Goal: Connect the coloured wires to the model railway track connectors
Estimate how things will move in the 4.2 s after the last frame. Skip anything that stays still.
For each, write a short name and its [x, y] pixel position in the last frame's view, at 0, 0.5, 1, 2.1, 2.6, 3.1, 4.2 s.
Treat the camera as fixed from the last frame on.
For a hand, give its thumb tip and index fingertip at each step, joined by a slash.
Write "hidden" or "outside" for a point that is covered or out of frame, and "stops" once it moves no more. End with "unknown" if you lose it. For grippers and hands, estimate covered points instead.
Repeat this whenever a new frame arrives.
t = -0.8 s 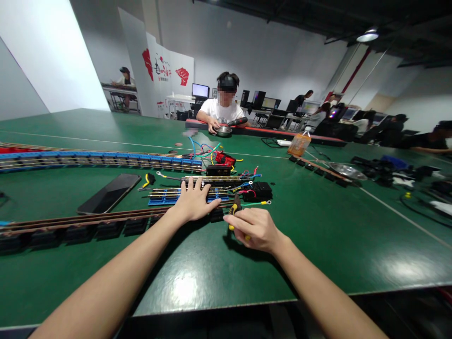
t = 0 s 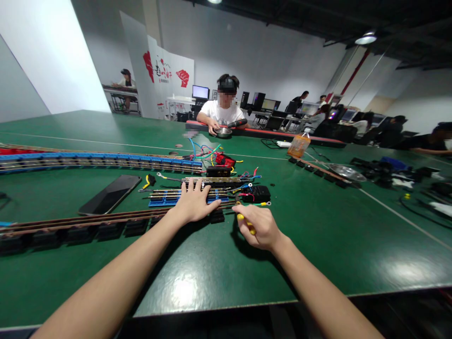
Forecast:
yellow-handled pliers: [240, 215] [256, 198] [268, 182] [266, 182] [258, 187] [247, 190] [270, 183]
right hand: [242, 220]/[233, 210] [263, 196]/[262, 190] [276, 183]/[280, 170] [267, 180]/[270, 172] [257, 187]/[252, 180] [250, 194]/[242, 186] [276, 175]/[279, 175]

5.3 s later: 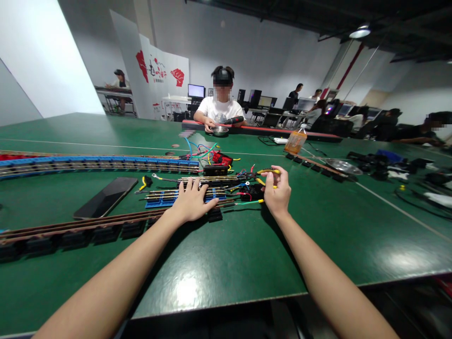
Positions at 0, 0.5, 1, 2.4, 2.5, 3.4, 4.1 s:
yellow-handled pliers: [264, 177] [261, 175] [252, 181] [265, 177] [265, 177] [260, 178] [264, 176]
right hand: [269, 174]/[271, 167] [261, 173]/[263, 165] [249, 181]/[245, 177] [278, 168]/[272, 170] [280, 167]/[273, 170] [262, 177]/[265, 167] [268, 179]/[274, 167]

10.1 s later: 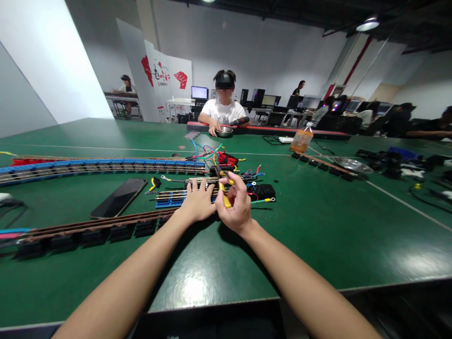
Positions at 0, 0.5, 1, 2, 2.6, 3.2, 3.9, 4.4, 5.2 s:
yellow-handled pliers: [222, 183] [270, 196] [252, 196] [245, 204] [254, 194] [266, 195] [247, 204] [247, 207] [276, 194]
right hand: [221, 193]/[229, 173] [278, 200]/[281, 185] [257, 200]/[256, 187] [246, 212]/[236, 205] [258, 195]/[261, 186] [277, 196]/[276, 182] [248, 217]/[238, 209] [245, 219]/[236, 211] [295, 188]/[291, 179]

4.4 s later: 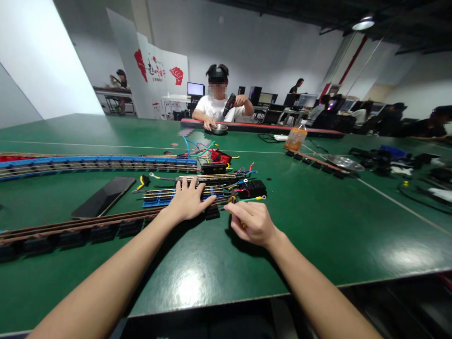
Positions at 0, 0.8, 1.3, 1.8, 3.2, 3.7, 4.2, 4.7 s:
yellow-handled pliers: [235, 205] [265, 193] [261, 196] [262, 196] [239, 212] [251, 207] [253, 201] [239, 212]
right hand: [233, 218]/[224, 209] [284, 186]/[281, 177] [279, 192]/[276, 181] [282, 190]/[280, 179] [233, 223]/[225, 216] [250, 207]/[248, 200] [260, 196]/[258, 192] [236, 223]/[226, 217]

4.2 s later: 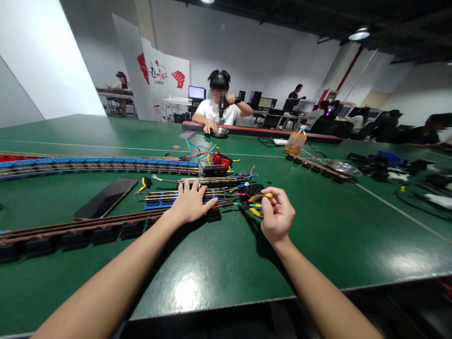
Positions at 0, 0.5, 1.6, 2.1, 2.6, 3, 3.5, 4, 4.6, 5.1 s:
yellow-handled pliers: [255, 204] [241, 215] [252, 204] [257, 202] [248, 193] [247, 193] [237, 197] [231, 200] [246, 194] [253, 192]
right hand: [262, 200]/[260, 196] [239, 226]/[229, 220] [258, 203]/[258, 195] [264, 209]/[268, 191] [258, 195]/[259, 181] [257, 194]/[256, 181] [242, 200]/[234, 195] [227, 212]/[222, 206] [255, 189]/[252, 184] [267, 188]/[264, 178]

